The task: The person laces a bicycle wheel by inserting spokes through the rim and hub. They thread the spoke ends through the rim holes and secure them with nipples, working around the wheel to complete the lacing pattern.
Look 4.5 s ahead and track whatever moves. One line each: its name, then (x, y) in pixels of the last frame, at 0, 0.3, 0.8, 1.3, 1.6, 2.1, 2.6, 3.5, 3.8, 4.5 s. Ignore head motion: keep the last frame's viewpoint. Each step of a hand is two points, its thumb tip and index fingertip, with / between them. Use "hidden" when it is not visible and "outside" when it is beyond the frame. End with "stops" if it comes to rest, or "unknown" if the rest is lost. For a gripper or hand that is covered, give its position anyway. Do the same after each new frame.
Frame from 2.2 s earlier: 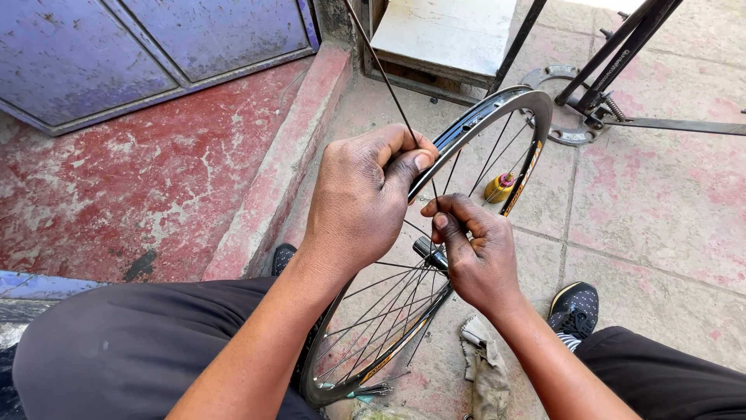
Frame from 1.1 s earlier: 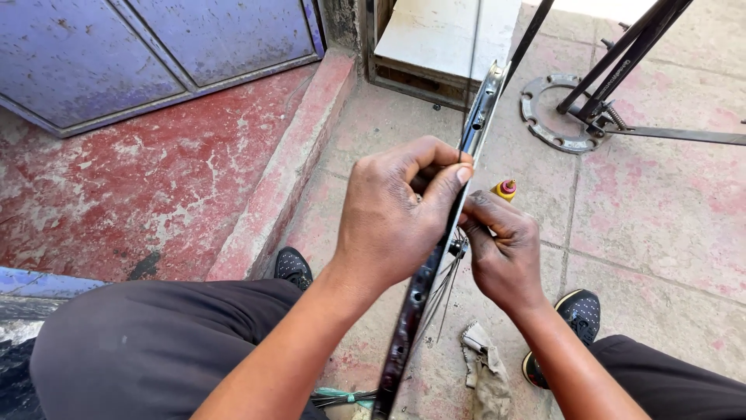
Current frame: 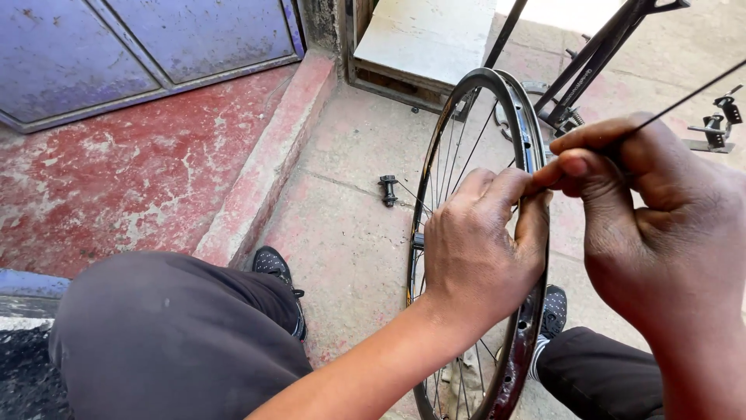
black bicycle wheel: (478, 245) (483, 246) (486, 240) (489, 239) (491, 237) (484, 236) (486, 233) (479, 229) (480, 229) (487, 238)
loose black spoke: (659, 115) (657, 128) (658, 196) (660, 204) (663, 200) (657, 201) (649, 207) (619, 195) (648, 191) (661, 198)
left hand: (537, 193)/(535, 191) (552, 218)/(494, 174) (531, 230)/(548, 231) (534, 229)/(553, 232) (534, 228)/(548, 216) (542, 221)/(544, 214) (549, 218)/(551, 215) (536, 216)/(536, 216) (531, 217)/(532, 213) (553, 229)/(559, 223)
right hand: (573, 143)/(562, 160) (585, 159)/(570, 161) (659, 161)/(639, 176) (692, 195)/(664, 187) (693, 187)/(665, 182) (691, 189)/(665, 179) (693, 192)/(670, 183) (653, 175)/(629, 172) (621, 184)/(604, 177) (630, 189)/(620, 195)

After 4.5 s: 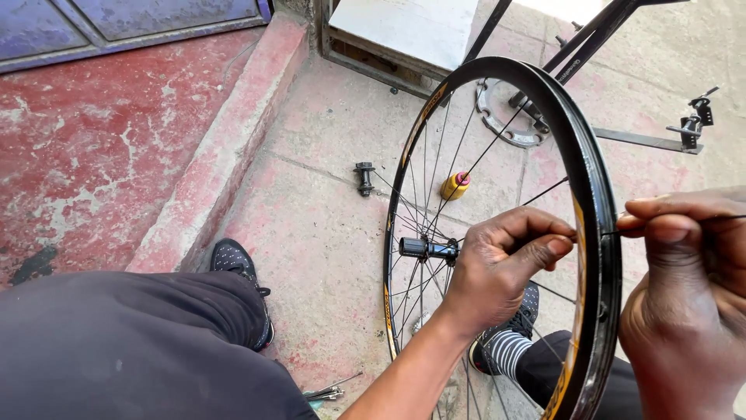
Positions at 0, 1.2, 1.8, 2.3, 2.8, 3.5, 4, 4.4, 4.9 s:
black bicycle wheel: (490, 249) (475, 271) (474, 272) (473, 274) (472, 274) (471, 271) (471, 269) (462, 268) (462, 268)
loose black spoke: (705, 219) (711, 212) (707, 215) (710, 219) (709, 226) (712, 217) (707, 206) (690, 205) (695, 205)
left hand: (566, 242)/(571, 234) (571, 249)/(576, 245) (561, 258)/(570, 249) (572, 259)/(563, 254) (574, 257)/(571, 245) (574, 249)/(578, 248) (564, 245)/(577, 256) (556, 236)/(564, 237) (530, 242)/(539, 242)
right hand: (671, 207)/(651, 210) (670, 204)/(660, 207) (676, 203)/(662, 208) (688, 209)/(668, 211) (693, 217)/(679, 220) (685, 206)/(672, 212) (643, 209)/(627, 199) (630, 200)/(614, 206) (639, 198)/(618, 210)

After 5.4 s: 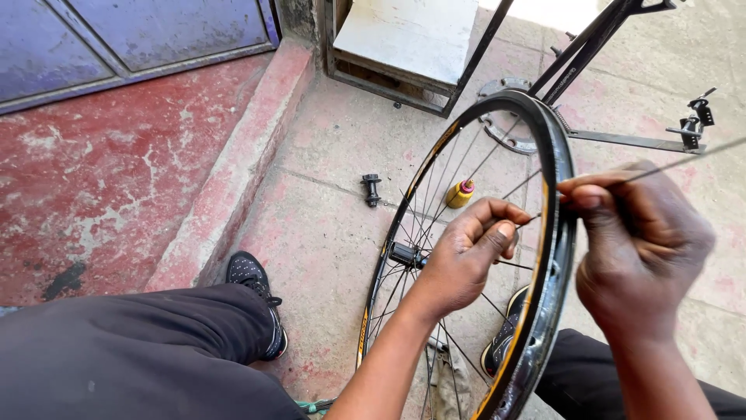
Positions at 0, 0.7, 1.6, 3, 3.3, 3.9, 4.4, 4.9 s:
black bicycle wheel: (460, 262) (388, 381) (359, 261) (343, 225) (343, 237) (344, 238) (363, 248) (380, 256)
loose black spoke: (664, 168) (453, 66) (350, 35) outside (313, 10) outside (339, 16) (363, 31)
left hand: (510, 226)/(524, 221) (469, 123)/(489, 132) (371, 72)/(388, 97) (338, 40)/(357, 74) (344, 51)/(359, 89) (346, 62)/(358, 107) (339, 77)/(359, 110) (387, 88)/(403, 128)
right hand: (579, 176)/(565, 188) (437, 155)/(444, 197) (452, 243)/(440, 245) (418, 355)/(417, 389) (436, 316)/(419, 313) (370, 229)/(371, 246) (388, 234)/(377, 236) (402, 246)/(391, 245)

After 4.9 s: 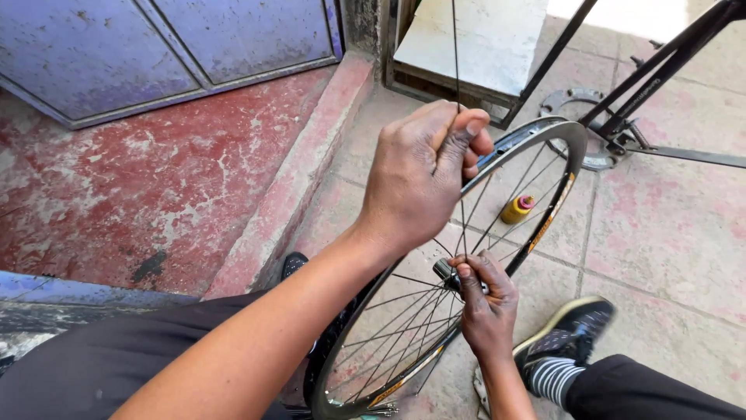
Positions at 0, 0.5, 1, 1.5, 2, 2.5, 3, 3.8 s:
black bicycle wheel: (445, 273) (426, 264) (424, 257) (415, 244) (416, 249) (415, 247) (449, 239) (624, 281)
loose black spoke: (456, 61) (351, 52) (382, 59) (372, 41) (371, 47) (377, 51) (440, 61) (635, 89)
left hand: (477, 115)/(484, 152) (387, 102)/(405, 130) (398, 110)/(414, 137) (390, 86)/(409, 111) (389, 96)/(412, 120) (392, 101)/(415, 125) (457, 93)/(479, 123) (677, 237)/(700, 241)
right hand: (462, 264)/(451, 262) (438, 240)/(428, 240) (429, 251)/(425, 265) (425, 226)/(424, 245) (423, 211)/(427, 241) (414, 211)/(421, 243) (462, 221)/(459, 259) unknown

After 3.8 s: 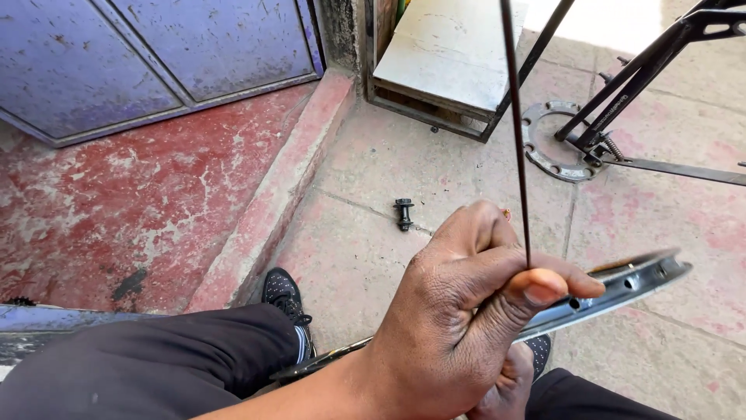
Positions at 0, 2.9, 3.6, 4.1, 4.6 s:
black bicycle wheel: (513, 321) (505, 277) (476, 253) (464, 254) (471, 251)
loose black spoke: (518, 140) (473, 117) (403, 139) (394, 132) (416, 137)
left hand: (546, 283)/(586, 280) (491, 234)/(472, 265) (455, 198)/(456, 222) (437, 188)/(440, 196) (443, 185)/(447, 192)

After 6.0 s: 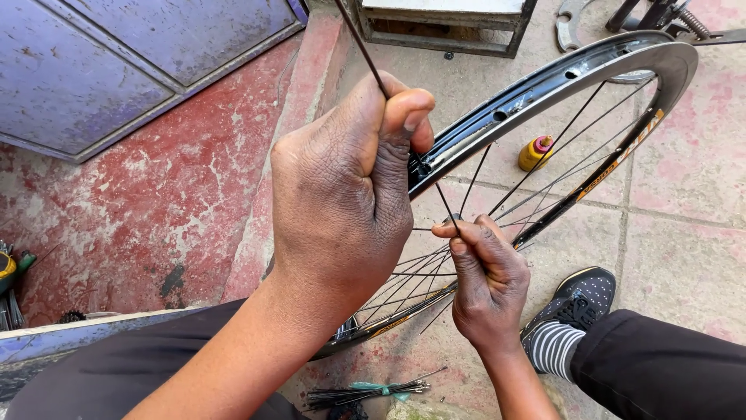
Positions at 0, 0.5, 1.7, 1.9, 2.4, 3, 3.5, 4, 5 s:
black bicycle wheel: (478, 208) (474, 209) (467, 211) (460, 203) (460, 212) (472, 213) (472, 214) (459, 220) (446, 243)
loose black spoke: (366, 56) (364, 55) (369, 56) (365, 51) (370, 51) (392, 50) (416, 43) (400, 33) (399, 28)
round metal spoke wrench: (453, 219) (452, 221) hidden hidden hidden hidden hidden (472, 221) (527, 231)
left hand: (408, 104)/(420, 126) (407, 107)/(419, 122) (406, 121)/(415, 129) (399, 118)/(410, 124) (407, 119)/(417, 130) (423, 129)/(430, 142) (436, 138)/(428, 152) (423, 122)/(434, 127) (421, 122)/(436, 116)
right hand: (459, 237)/(440, 230) (455, 238)/(439, 232) (445, 231)/(431, 221) (443, 226)/(427, 217) (446, 224)/(434, 217) (445, 199)/(432, 212) (447, 201)/(438, 221) (426, 200)/(436, 199) (490, 261)/(516, 181)

